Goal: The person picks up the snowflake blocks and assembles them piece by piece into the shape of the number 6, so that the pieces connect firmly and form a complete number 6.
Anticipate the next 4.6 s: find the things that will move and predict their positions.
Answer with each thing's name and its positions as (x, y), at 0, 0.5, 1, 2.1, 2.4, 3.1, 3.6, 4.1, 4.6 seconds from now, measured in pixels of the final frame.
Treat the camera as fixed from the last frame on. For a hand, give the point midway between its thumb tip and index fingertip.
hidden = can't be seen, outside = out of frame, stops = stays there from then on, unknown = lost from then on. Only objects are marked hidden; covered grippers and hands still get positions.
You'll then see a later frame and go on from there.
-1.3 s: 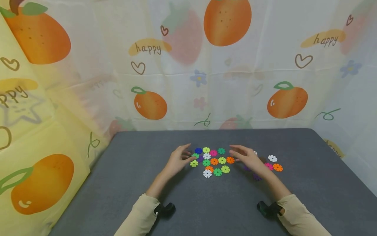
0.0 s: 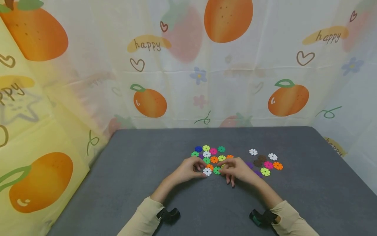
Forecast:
white snowflake block: (207, 172) (207, 173) (207, 173) (208, 161) (208, 161) (210, 164) (210, 165) (212, 155) (211, 155)
green snowflake block: (217, 170) (217, 173) (219, 175) (216, 161) (216, 161) (216, 162) (215, 164) (220, 152) (220, 154)
left hand: (204, 171) (203, 172) (203, 172) (204, 161) (204, 161) (206, 163) (206, 165) (210, 156) (211, 155)
right hand: (214, 168) (213, 171) (215, 173) (214, 160) (214, 160) (213, 163) (214, 166) (217, 155) (218, 156)

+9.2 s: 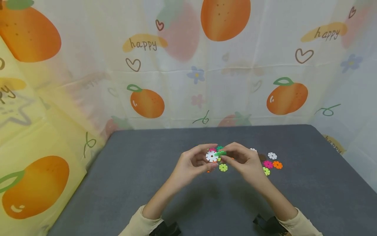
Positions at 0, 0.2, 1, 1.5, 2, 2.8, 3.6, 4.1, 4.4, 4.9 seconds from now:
white snowflake block: (211, 156) (211, 157) (204, 155) (204, 157) (204, 156) (204, 162) (206, 169) (206, 169) (205, 168) (202, 170)
green snowflake block: (220, 153) (220, 153) (212, 154) (212, 156) (212, 155) (211, 158) (213, 164) (213, 165) (213, 165) (208, 165)
lime snowflake block: (223, 168) (223, 168) (223, 168) (223, 170) (226, 171) (222, 157) (221, 165) (220, 165) (220, 165) (214, 163)
left hand: (213, 157) (212, 159) (208, 156) (209, 158) (209, 156) (205, 155) (209, 162) (211, 165) (210, 164) (209, 162)
right hand: (218, 157) (218, 156) (220, 164) (219, 170) (222, 169) (219, 159) (217, 166) (217, 166) (215, 166) (212, 166)

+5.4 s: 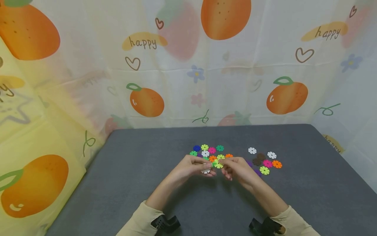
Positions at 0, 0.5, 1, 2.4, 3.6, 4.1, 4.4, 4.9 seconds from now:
white snowflake block: (206, 170) (201, 173) (195, 169) stops
green snowflake block: (213, 165) (207, 168) (202, 165) stops
lime snowflake block: (219, 163) (213, 167) (208, 165) (207, 163) stops
orange snowflake block: (208, 169) (208, 169) (208, 169) (215, 165) (215, 161) stops
left hand: (209, 166) (207, 165) (202, 162) stops

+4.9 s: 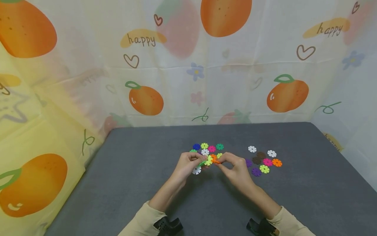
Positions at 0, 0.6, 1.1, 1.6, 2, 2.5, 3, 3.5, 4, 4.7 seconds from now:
green snowflake block: (202, 164) (201, 164) (201, 167) (199, 170) (199, 170) (200, 169) (199, 169) (198, 169) (198, 171) (196, 164)
lime snowflake block: (208, 161) (207, 161) (207, 165) (204, 167) (205, 167) (204, 167) (204, 166) (203, 167) (203, 168) (201, 160)
orange snowflake block: (216, 161) (215, 161) (213, 161) (211, 163) (211, 164) (210, 163) (210, 162) (211, 162) (210, 164) (209, 158)
orange snowflake block: (229, 154) (229, 154) (229, 154) (229, 155) (229, 156) (230, 158) (221, 160) (220, 163) (218, 163) (220, 158)
right hand: (212, 165) (211, 165) (209, 164) (214, 158) (223, 157) (225, 157) (219, 156) (215, 160) (214, 161) (216, 156)

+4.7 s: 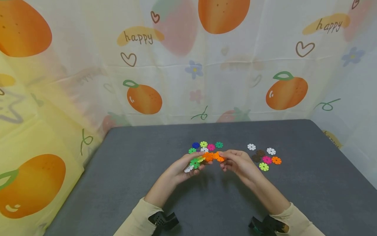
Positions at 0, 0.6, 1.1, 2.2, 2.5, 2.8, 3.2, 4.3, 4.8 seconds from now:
white snowflake block: (189, 168) (192, 172) (193, 173) (195, 176) (194, 180) (191, 177) stops
green snowflake block: (195, 163) (197, 166) (198, 167) (199, 170) (198, 173) (194, 170) stops
lime snowflake block: (200, 159) (203, 162) (203, 162) (203, 163) (201, 167) (198, 166) (197, 165) stops
orange snowflake block: (219, 157) (219, 158) (218, 159) (216, 161) (214, 163) (211, 159) (210, 159) (208, 157) (206, 156)

